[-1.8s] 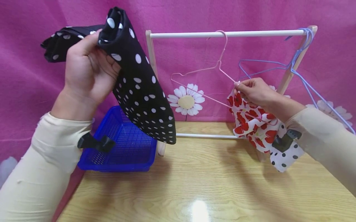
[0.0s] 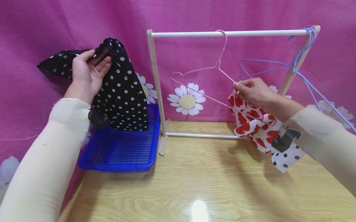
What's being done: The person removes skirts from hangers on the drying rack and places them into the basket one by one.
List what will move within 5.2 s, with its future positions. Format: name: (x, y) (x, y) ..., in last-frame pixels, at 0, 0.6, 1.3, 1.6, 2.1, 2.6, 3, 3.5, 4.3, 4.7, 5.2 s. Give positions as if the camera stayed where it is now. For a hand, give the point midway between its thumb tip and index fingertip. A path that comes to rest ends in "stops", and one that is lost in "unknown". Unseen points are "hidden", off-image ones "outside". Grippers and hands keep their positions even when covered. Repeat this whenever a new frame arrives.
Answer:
black skirt with white polka dots: (116, 88) (122, 90) (125, 95) (124, 96) (122, 102) (124, 112) (125, 119) (125, 122) (126, 124) (127, 126) (130, 128)
left hand: (103, 53) (114, 63) (119, 70) (117, 70) (115, 77) (118, 89) (122, 95) (126, 98) (127, 102) (130, 104) (133, 107)

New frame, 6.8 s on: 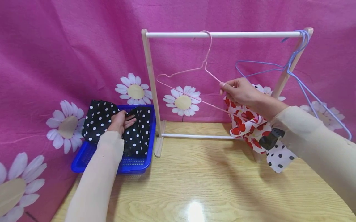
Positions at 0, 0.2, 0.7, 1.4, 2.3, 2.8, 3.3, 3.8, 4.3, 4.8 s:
pink wire hanger: (204, 70) (204, 69) (202, 70) (197, 70) (195, 69) (194, 69) (192, 69) (189, 69) (185, 69) (182, 68)
left hand: (131, 113) (130, 114) (131, 116) (133, 118) (135, 115) (134, 112) (135, 130) (139, 138) stops
right hand: (220, 90) (220, 91) (218, 90) (214, 90) (212, 90) (212, 90) (209, 89) (206, 89) (203, 89) (201, 88)

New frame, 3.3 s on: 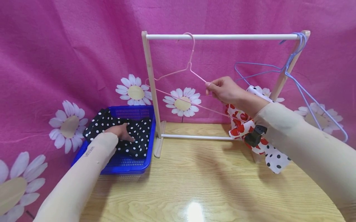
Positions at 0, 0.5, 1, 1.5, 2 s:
pink wire hanger: (190, 70) (187, 70) (183, 70) (181, 69) (177, 69)
left hand: (135, 130) (138, 138) (139, 139) stops
right hand: (207, 91) (204, 90) (201, 90) (199, 89) (197, 88)

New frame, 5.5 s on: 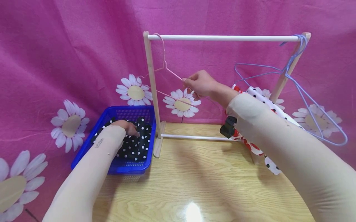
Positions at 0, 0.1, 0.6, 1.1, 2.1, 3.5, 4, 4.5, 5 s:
black skirt with white polka dots: (128, 141) (129, 142) (121, 135) stops
left hand: (142, 132) (142, 131) (145, 127) (153, 122) (161, 123) (174, 123) (178, 126) (184, 129) (186, 134)
right hand: (185, 86) (185, 86) (186, 87) (186, 86) (188, 90) (203, 94) (210, 101) (217, 102) (227, 104)

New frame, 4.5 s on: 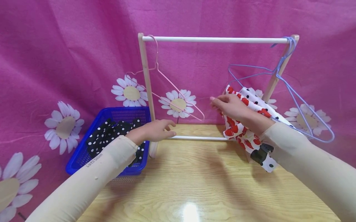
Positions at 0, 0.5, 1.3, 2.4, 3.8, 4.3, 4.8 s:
white skirt with red flowers: (239, 127) (239, 127) (239, 127) (239, 127) (239, 127) (243, 117) (241, 115)
left hand: (179, 129) (181, 133) (189, 138) (199, 141) (207, 145) (209, 148) (215, 149)
right hand: (211, 102) (220, 104) (232, 110) (267, 99) (292, 95) (289, 99) (288, 101)

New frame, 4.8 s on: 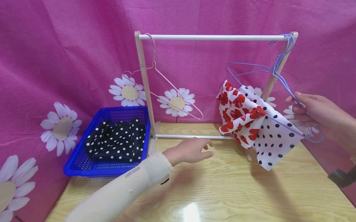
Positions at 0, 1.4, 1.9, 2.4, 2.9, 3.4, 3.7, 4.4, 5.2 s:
blue wire hanger: (273, 73) (266, 73) (260, 73) (260, 73) (254, 72) (249, 72) (247, 72) (241, 72) (234, 72)
white skirt with red flowers: (240, 115) (232, 110) (230, 110) (229, 110) (226, 110) (223, 109) (221, 109) (214, 109) (207, 109)
left hand: (214, 148) (214, 141) (213, 138) (211, 136) (209, 136) (208, 134) (207, 134) (201, 130) (195, 126)
right hand: (287, 99) (279, 103) (273, 103) (273, 102) (270, 101) (265, 101) (263, 101) (260, 102) (255, 101)

